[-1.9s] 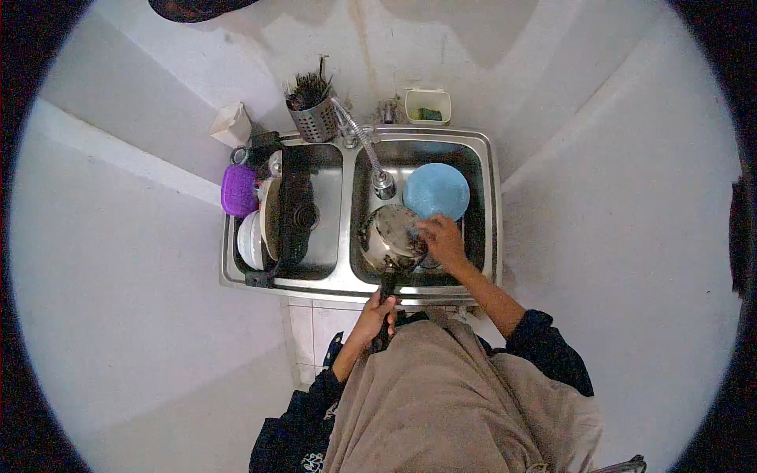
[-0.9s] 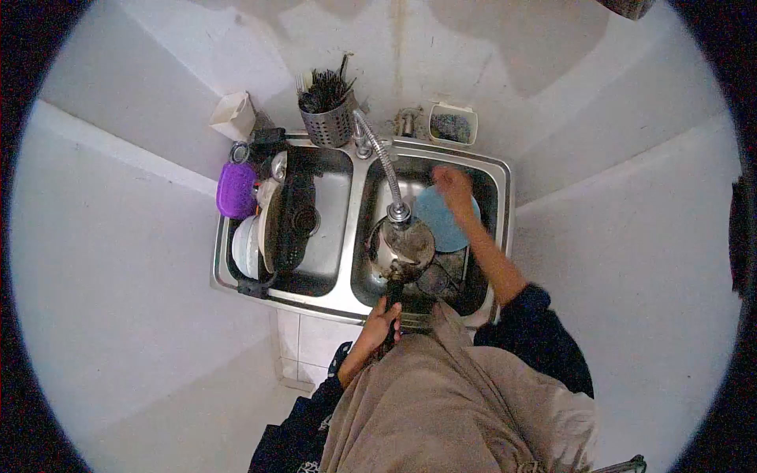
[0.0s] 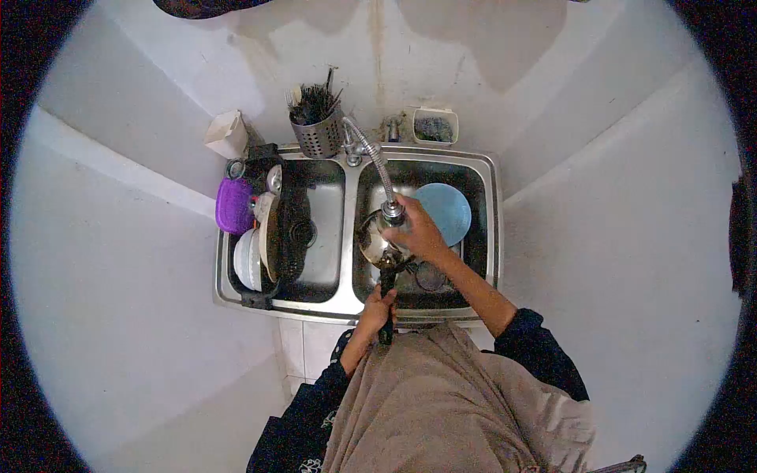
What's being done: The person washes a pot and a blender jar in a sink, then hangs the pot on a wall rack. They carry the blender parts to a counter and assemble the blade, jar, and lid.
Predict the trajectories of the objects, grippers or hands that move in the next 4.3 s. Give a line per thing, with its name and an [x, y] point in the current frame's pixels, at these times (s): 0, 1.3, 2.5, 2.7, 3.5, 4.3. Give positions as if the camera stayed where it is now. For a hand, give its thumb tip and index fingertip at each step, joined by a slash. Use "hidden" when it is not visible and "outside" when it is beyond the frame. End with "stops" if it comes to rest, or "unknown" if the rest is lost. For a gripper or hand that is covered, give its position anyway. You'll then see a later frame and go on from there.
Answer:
flexible chrome faucet spout: [381, 168] [386, 108] [385, 105] [385, 104] [387, 108] [384, 156]
right hand: [390, 226]/[397, 196] [415, 131]/[417, 123] [413, 127]/[417, 121] [413, 128]/[416, 121] [410, 140]/[417, 136] [394, 241]/[397, 232]

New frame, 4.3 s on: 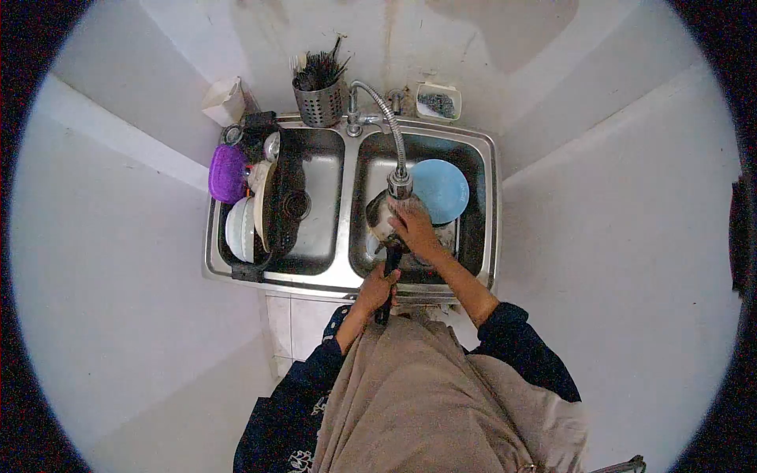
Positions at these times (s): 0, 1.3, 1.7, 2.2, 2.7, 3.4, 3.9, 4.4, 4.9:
steel saucepan with black handle: [392, 220] [423, 217] [404, 217] [410, 224] [404, 220] [399, 222] [403, 229] [401, 222] [411, 224]
left hand: [399, 271]/[395, 271] [409, 272]/[408, 277] [398, 279]/[400, 278] [397, 295]/[400, 292] [388, 291]/[390, 288] [391, 296]/[392, 292] [393, 300]/[393, 294] [392, 298]/[391, 291] [386, 285]/[394, 286]
right hand: [394, 217]/[396, 208] [449, 199]/[439, 196] [401, 233]/[403, 226] [393, 220]/[395, 217] [400, 211]/[400, 207] [385, 245]/[380, 232] [378, 233]/[378, 225] [389, 240]/[380, 228] [414, 254]/[425, 246]

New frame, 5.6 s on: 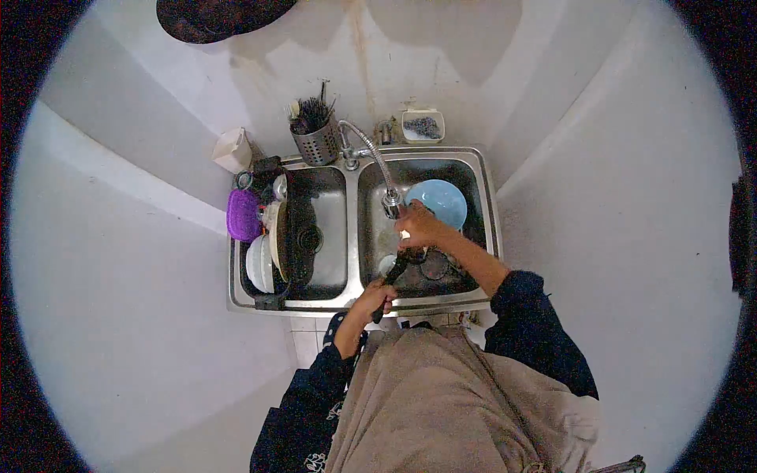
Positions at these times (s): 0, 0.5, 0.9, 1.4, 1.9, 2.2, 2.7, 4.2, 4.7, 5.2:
steel saucepan with black handle: [414, 236] [393, 233] [404, 228] [450, 211] [459, 215] [449, 220] [403, 237] [395, 237] stops
left hand: [394, 292]/[391, 290] [394, 294]/[392, 292] [387, 300]/[389, 297] [405, 257]/[400, 246] [402, 248]/[394, 237] [404, 255]/[394, 243] [387, 283]/[386, 297] [382, 288]/[374, 295] [382, 287]/[367, 290] [382, 290]/[367, 289]
right hand: [404, 248]/[402, 231] [395, 230]/[400, 214] [416, 203]/[416, 200] [481, 196]/[471, 198] [495, 212]/[486, 210] [484, 211]/[473, 208] [395, 240]/[395, 231] [387, 256]/[388, 252] [403, 261]/[405, 251] [395, 267]/[396, 264]

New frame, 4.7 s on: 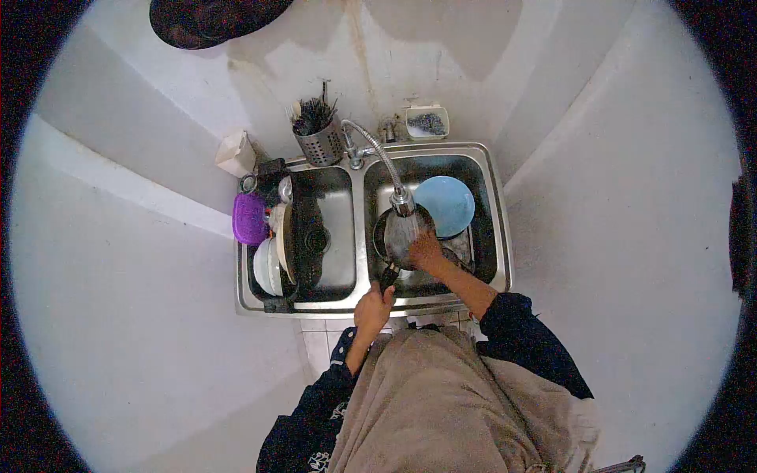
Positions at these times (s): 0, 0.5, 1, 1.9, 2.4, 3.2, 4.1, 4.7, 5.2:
left hand: [392, 287]/[377, 289] [392, 289]/[377, 289] [392, 290]/[379, 292] [395, 292]/[382, 296] [388, 287]/[373, 291] [396, 298]/[384, 291] [396, 305]/[402, 304] [401, 320]/[392, 307] [394, 319]/[395, 316]
right hand: [412, 259]/[414, 249] [404, 266]/[406, 263] [406, 260]/[409, 256] [401, 268]/[403, 266] [391, 262]/[387, 255] [427, 270]/[435, 260] [425, 266]/[438, 252] [412, 267]/[408, 263] [409, 286]/[419, 273]

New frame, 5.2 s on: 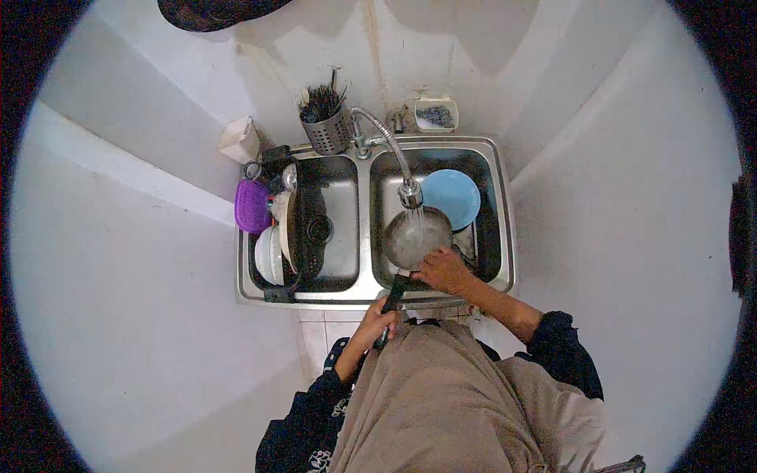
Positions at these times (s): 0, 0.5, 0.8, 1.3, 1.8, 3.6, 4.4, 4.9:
steel saucepan with black handle: [418, 239] [459, 257] [464, 259] [479, 246] [498, 223] hidden hidden hidden
clear plastic blender jar: [448, 257] [448, 257] [448, 257] [448, 257] [448, 257] [448, 257] [445, 251] [442, 241]
left hand: [397, 312]/[398, 309] [401, 292]/[419, 300] [415, 272]/[403, 247] [485, 218]/[465, 195] [419, 217]/[395, 181] [319, 266]/[314, 254] [417, 275]/[413, 266] [415, 271]/[410, 265]
right hand: [413, 279]/[424, 266] [428, 259]/[442, 245] [443, 233]/[464, 231] [460, 245]/[476, 201] [523, 177]/[539, 150] unknown

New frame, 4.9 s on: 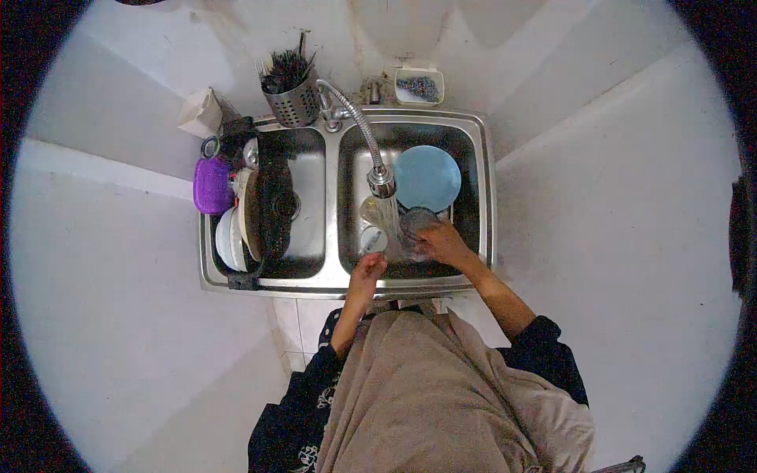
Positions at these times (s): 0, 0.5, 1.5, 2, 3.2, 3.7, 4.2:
clear plastic blender jar: [416, 231] [391, 228] [388, 223] [359, 234] [348, 238] [352, 236] [362, 228]
green scouring sponge: hidden hidden hidden hidden hidden [437, 80] [442, 110]
left hand: [385, 263]/[380, 255] [364, 229]/[385, 228] [362, 216]/[377, 211] [364, 249]/[340, 224] [342, 251]/[325, 238] [343, 249]/[325, 235] [337, 240]/[336, 229]
right hand: [414, 249]/[417, 237] [395, 237]/[399, 229] [399, 219]/[400, 218] [434, 148]/[437, 150] [423, 96]/[424, 92] [441, 72]/[447, 70] [450, 106]/[445, 99]

